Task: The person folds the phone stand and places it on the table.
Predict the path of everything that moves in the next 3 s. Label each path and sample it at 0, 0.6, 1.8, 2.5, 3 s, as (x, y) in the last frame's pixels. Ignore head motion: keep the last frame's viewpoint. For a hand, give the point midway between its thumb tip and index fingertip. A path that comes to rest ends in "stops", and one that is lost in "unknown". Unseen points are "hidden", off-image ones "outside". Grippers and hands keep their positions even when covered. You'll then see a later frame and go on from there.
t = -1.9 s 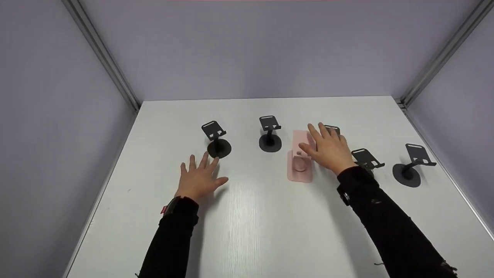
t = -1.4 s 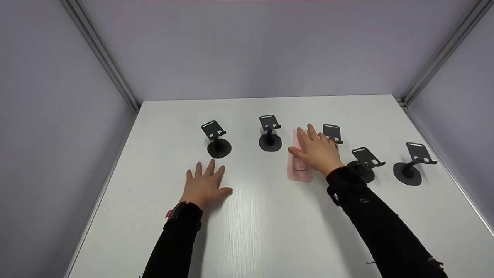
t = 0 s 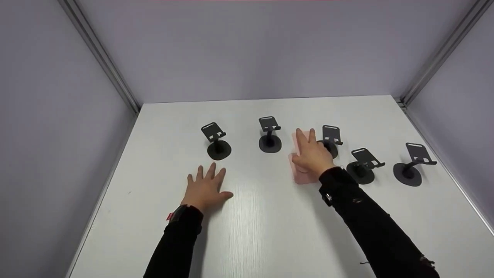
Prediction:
right hand: (295, 142) (306, 143) (314, 151) (315, 148) (307, 145)

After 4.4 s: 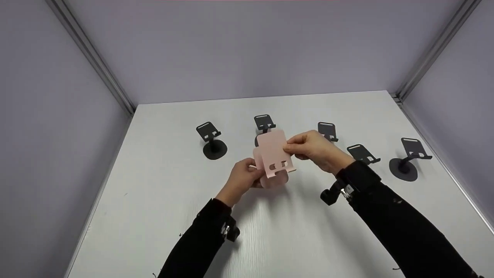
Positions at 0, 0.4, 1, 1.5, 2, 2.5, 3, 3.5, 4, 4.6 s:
pink phone stand: (273, 158) (271, 159) (270, 165) (270, 165) (272, 165) (275, 168) (277, 170) (276, 169) (271, 169) (264, 164)
left hand: (264, 170) (257, 169) (256, 170) (255, 169) (255, 168) (257, 167) (258, 168) (258, 168) (253, 165) (247, 161)
right hand: (282, 149) (281, 151) (282, 146) (283, 148) (283, 150) (282, 153) (283, 157) (282, 157) (280, 161) (280, 180)

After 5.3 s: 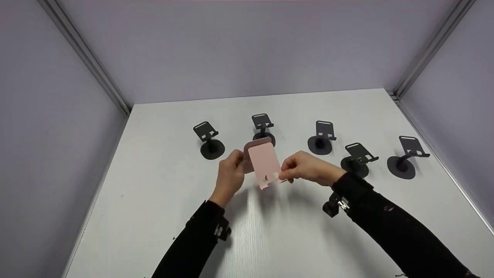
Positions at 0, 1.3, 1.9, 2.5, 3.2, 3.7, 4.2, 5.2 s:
pink phone stand: (263, 162) (264, 162) (264, 162) (265, 162) (266, 168) (268, 169) (271, 169) (290, 176)
left hand: (245, 161) (252, 163) (255, 165) (254, 165) (255, 169) (257, 171) (260, 171) (249, 173)
right hand: (280, 179) (278, 180) (278, 178) (277, 179) (277, 165) (278, 165) (281, 164) (300, 170)

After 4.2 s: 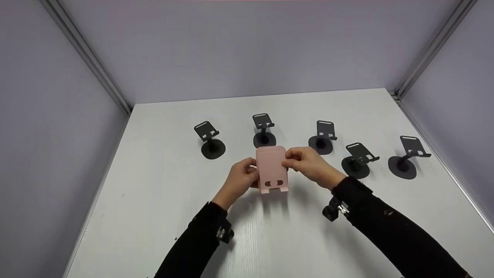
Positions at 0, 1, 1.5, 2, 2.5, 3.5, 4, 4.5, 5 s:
pink phone stand: (272, 169) (291, 176) (301, 190) (305, 202) stops
left hand: (260, 170) (249, 173) (230, 177) (218, 180) unknown
right hand: (282, 164) (300, 170) (310, 183) (314, 194) (313, 194) (313, 194) (328, 170) (348, 151) (355, 152)

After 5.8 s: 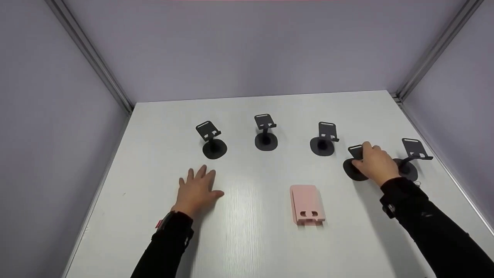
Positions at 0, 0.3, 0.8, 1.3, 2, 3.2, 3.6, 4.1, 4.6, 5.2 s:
black phone stand: (357, 163) (356, 163) (349, 163) (331, 162) (308, 158) (282, 161) (278, 162) (274, 173) (273, 179) (273, 180)
right hand: (359, 157) (358, 156) (349, 156) (332, 155) (308, 152) (283, 155) (281, 157) (284, 164) (285, 174) (284, 174)

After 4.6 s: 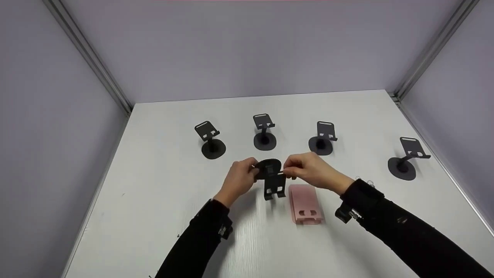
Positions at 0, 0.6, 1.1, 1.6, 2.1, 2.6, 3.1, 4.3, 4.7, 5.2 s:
right hand: (283, 173) (282, 173) (283, 173) (283, 172) (282, 172) (283, 171) (284, 172) (281, 172) (282, 177) (281, 184)

